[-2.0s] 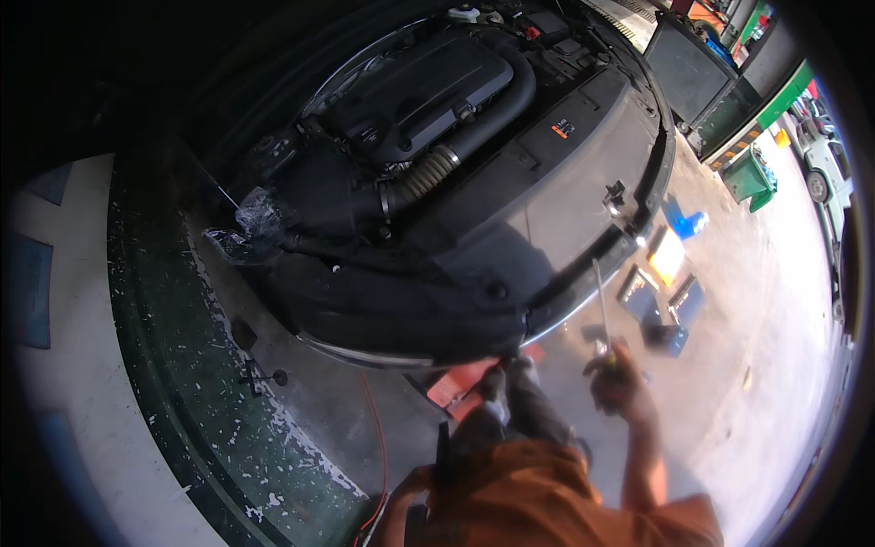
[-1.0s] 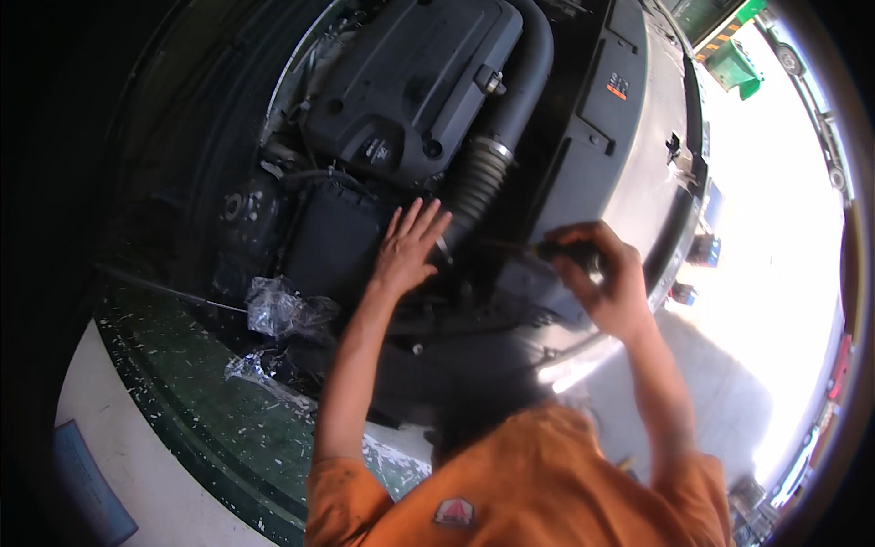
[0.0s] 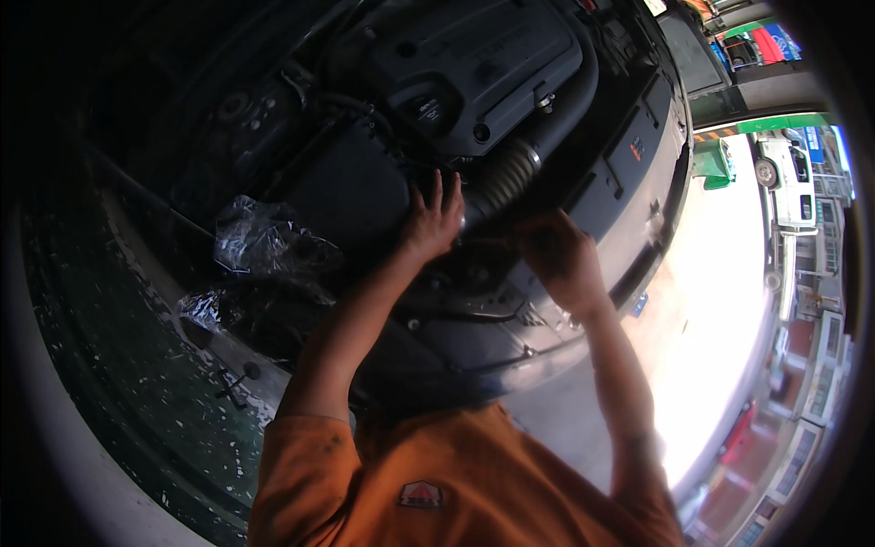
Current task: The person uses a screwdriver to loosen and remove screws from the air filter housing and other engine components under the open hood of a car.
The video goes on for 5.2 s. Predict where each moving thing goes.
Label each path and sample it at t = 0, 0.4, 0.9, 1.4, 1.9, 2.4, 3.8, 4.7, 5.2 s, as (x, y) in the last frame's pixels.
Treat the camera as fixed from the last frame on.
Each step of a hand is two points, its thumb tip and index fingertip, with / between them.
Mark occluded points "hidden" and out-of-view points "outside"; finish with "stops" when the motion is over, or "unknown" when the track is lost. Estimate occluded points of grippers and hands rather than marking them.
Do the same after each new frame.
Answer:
right hand: (524, 242)/(531, 228) (513, 254)/(515, 243) (504, 250)/(507, 232) (522, 251)/(504, 236) (530, 252)/(507, 233) (522, 246)/(509, 233) (500, 256)/(504, 242) (512, 246)/(509, 226) (506, 246)/(509, 233)

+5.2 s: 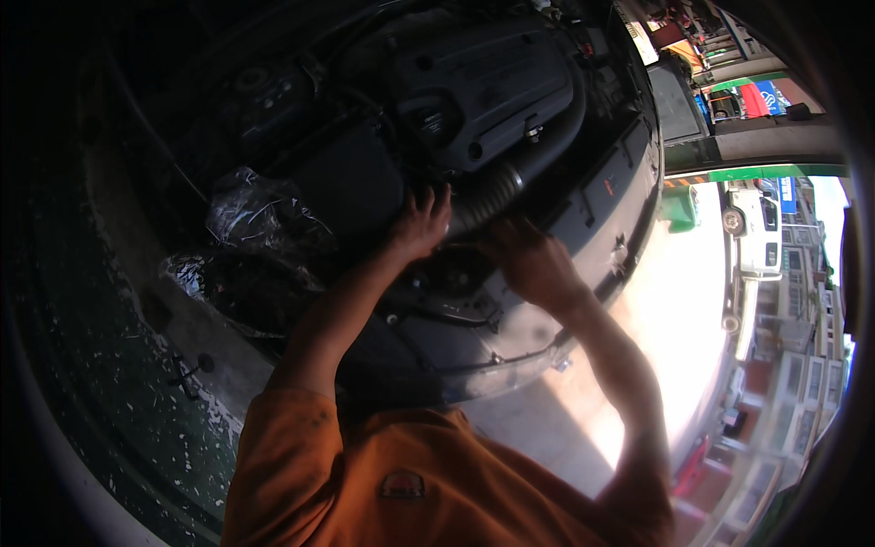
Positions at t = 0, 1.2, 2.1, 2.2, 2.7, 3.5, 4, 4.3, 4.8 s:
left hand: (433, 231)/(444, 202) (431, 239)/(446, 198) (445, 251)/(445, 201) stops
right hand: (491, 251)/(496, 240) (494, 265)/(488, 252) (517, 274)/(497, 262) (516, 275)/(497, 262) (506, 274)/(494, 267) (490, 261)/(489, 248) (485, 254)/(488, 240) stops

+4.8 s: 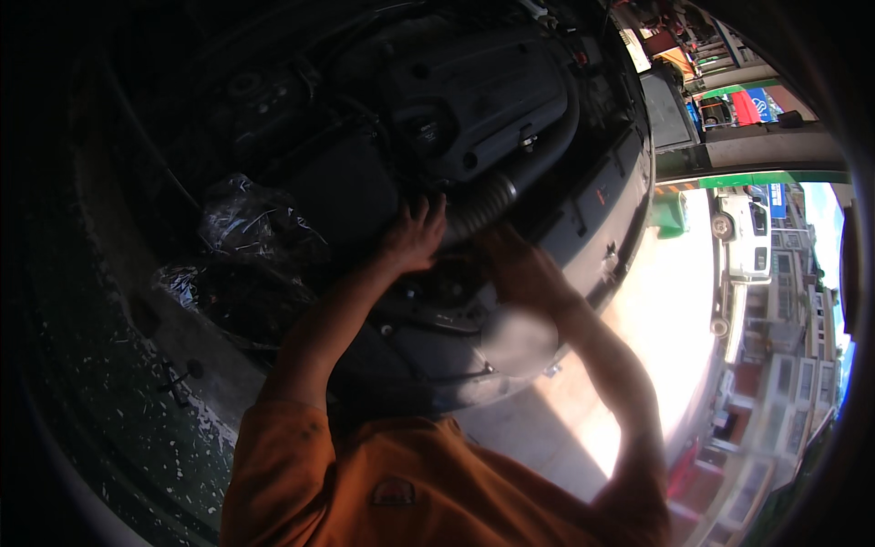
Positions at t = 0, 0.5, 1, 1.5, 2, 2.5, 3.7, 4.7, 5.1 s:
right hand: (481, 265)/(486, 247) (482, 262)/(488, 248) (491, 259)/(489, 240) (482, 263)/(486, 257) (490, 263)/(491, 253) (497, 268)/(488, 255) (488, 274)/(495, 264) (495, 274)/(494, 263) (501, 277)/(497, 270)

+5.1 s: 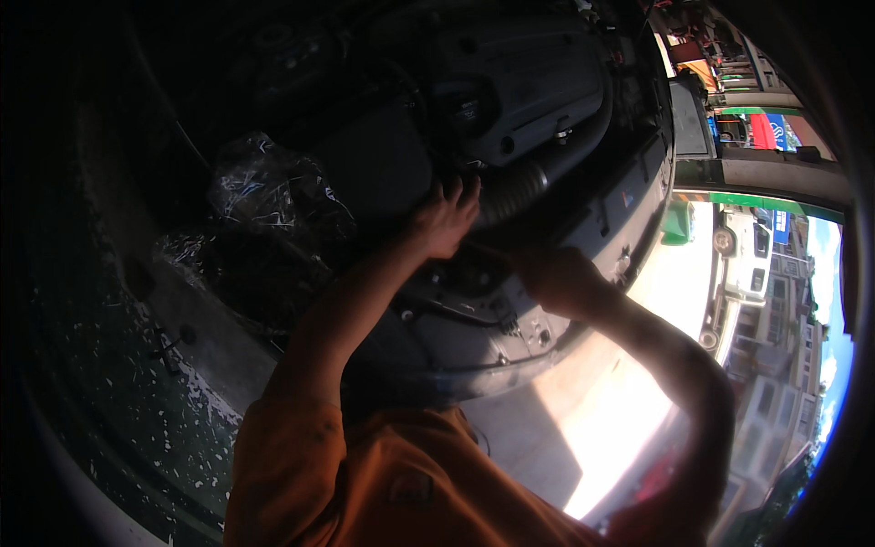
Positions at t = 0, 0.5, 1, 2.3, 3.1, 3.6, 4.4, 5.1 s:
right hand: (531, 270)/(528, 263) (533, 272)/(529, 263) (526, 273)/(527, 266) (528, 282)/(528, 275) (543, 282)/(529, 268) (529, 286)/(517, 268) (523, 291)/(514, 268) (520, 292)/(512, 275)

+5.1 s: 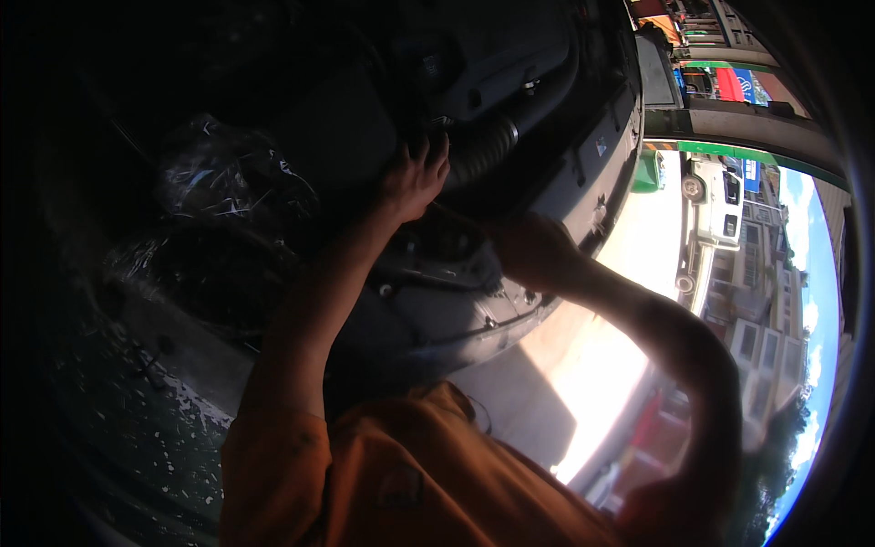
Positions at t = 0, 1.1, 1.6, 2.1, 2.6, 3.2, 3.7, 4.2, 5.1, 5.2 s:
screwdriver with black and yellow handle: (480, 228) (479, 229) (482, 226) (488, 226) (574, 283) (577, 310) (565, 318) (527, 273) (394, 86) (393, 85)
crumpled clear plastic bag: (230, 174) (230, 174) (230, 174) (230, 174) (206, 218) (565, 268) (563, 274) (606, 287) hidden hidden
left hand: (420, 193)/(439, 152) (425, 200)/(437, 152) (424, 199)/(438, 152) (425, 201)/(438, 152) (243, 289)/(240, 217) (540, 234)/(540, 235) (512, 291)/(518, 280) (327, 211)/(327, 189) (349, 70)/(297, 75) (350, 70)/(298, 76)
right hand: (504, 252)/(492, 236) (499, 258)/(489, 230) (504, 263)/(493, 234) (499, 245)/(498, 237) (575, 306)/(579, 284) (569, 327)/(571, 317) (558, 332)/(565, 321) (525, 319)/(540, 290) (417, 112)/(417, 92) (415, 112)/(417, 91)

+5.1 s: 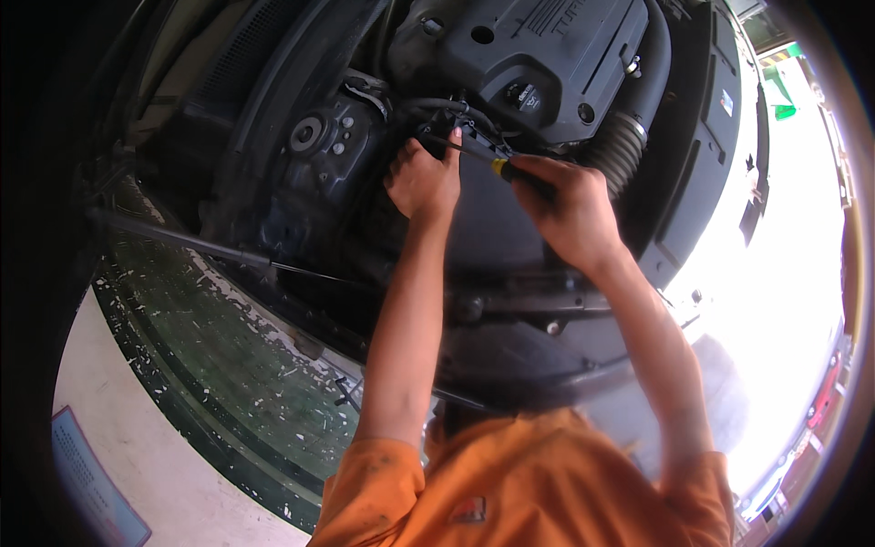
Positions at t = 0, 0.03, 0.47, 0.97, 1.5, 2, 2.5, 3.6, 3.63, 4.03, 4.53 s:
screwdriver with black and yellow handle: (495, 164) (493, 164) (490, 167) (463, 140) (444, 130) (439, 142) (445, 127) (493, 124) (492, 124) (507, 123) (519, 135)
left hand: (458, 134)/(416, 152) (458, 134)/(416, 152) (458, 130)/(419, 154) (448, 131)/(420, 124) (442, 130)/(417, 126) (448, 120)/(422, 120) (479, 141)/(426, 119) (464, 125)/(446, 118) (464, 124)/(447, 120) (469, 121)/(459, 122) (466, 116)/(463, 118)
right hand: (525, 182)/(518, 160) (524, 182)/(517, 161) (521, 190)/(513, 165) (503, 153)/(485, 125) (461, 139)/(467, 107) (458, 137)/(449, 108) (473, 105)/(471, 74) (528, 141)/(507, 115) (532, 138)/(513, 116) (536, 136)/(528, 117) (536, 151)/(528, 136)

